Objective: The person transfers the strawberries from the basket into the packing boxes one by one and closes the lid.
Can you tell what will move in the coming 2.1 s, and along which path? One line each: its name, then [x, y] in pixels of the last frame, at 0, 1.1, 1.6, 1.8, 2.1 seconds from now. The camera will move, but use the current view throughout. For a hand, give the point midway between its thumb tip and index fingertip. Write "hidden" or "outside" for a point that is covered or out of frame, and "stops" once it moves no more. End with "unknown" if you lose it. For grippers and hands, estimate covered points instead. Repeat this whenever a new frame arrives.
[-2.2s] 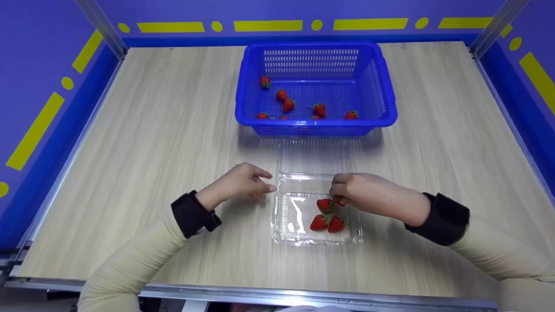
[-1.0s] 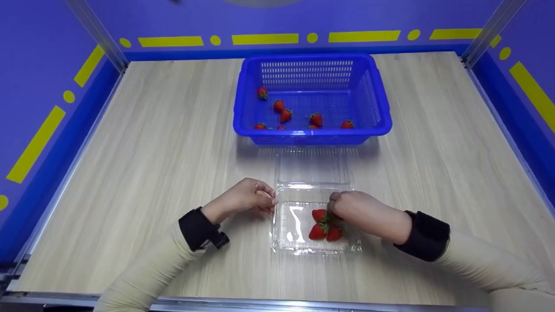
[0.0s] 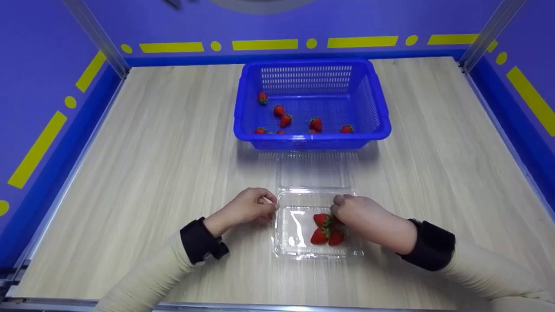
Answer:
left hand: [281, 211] [259, 175] [241, 117] [238, 101] [234, 98]
right hand: [346, 217] [346, 185] [344, 127] [338, 94] [330, 67]

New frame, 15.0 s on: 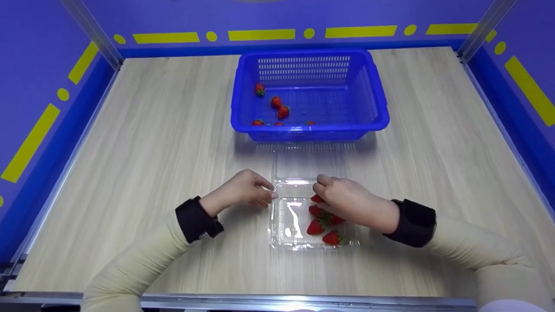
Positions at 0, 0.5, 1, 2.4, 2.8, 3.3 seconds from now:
left hand: [277, 197] [278, 202] [278, 202] [265, 173] [244, 102] [240, 75]
right hand: [323, 203] [324, 201] [328, 205] [332, 203] [325, 147] [332, 66]

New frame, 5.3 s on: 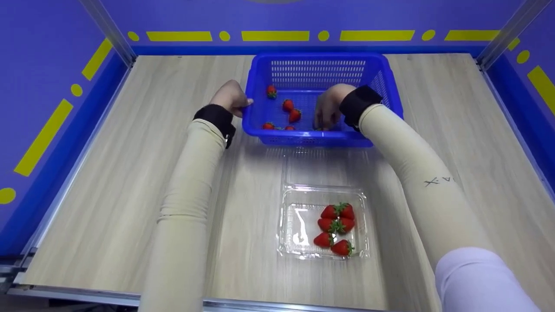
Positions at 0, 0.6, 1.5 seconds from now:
red strawberry: [322, 127] [324, 127] [346, 92]
left hand: [252, 107] [253, 108] [262, 77]
right hand: [327, 133] [330, 134] [347, 101]

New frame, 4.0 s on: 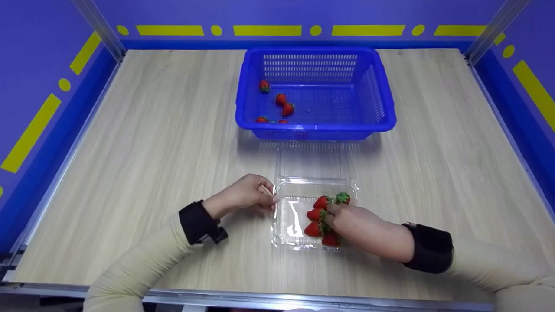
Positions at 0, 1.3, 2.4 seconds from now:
left hand: [280, 204] [263, 157] [237, 74]
right hand: [338, 226] [344, 184] [312, 81]

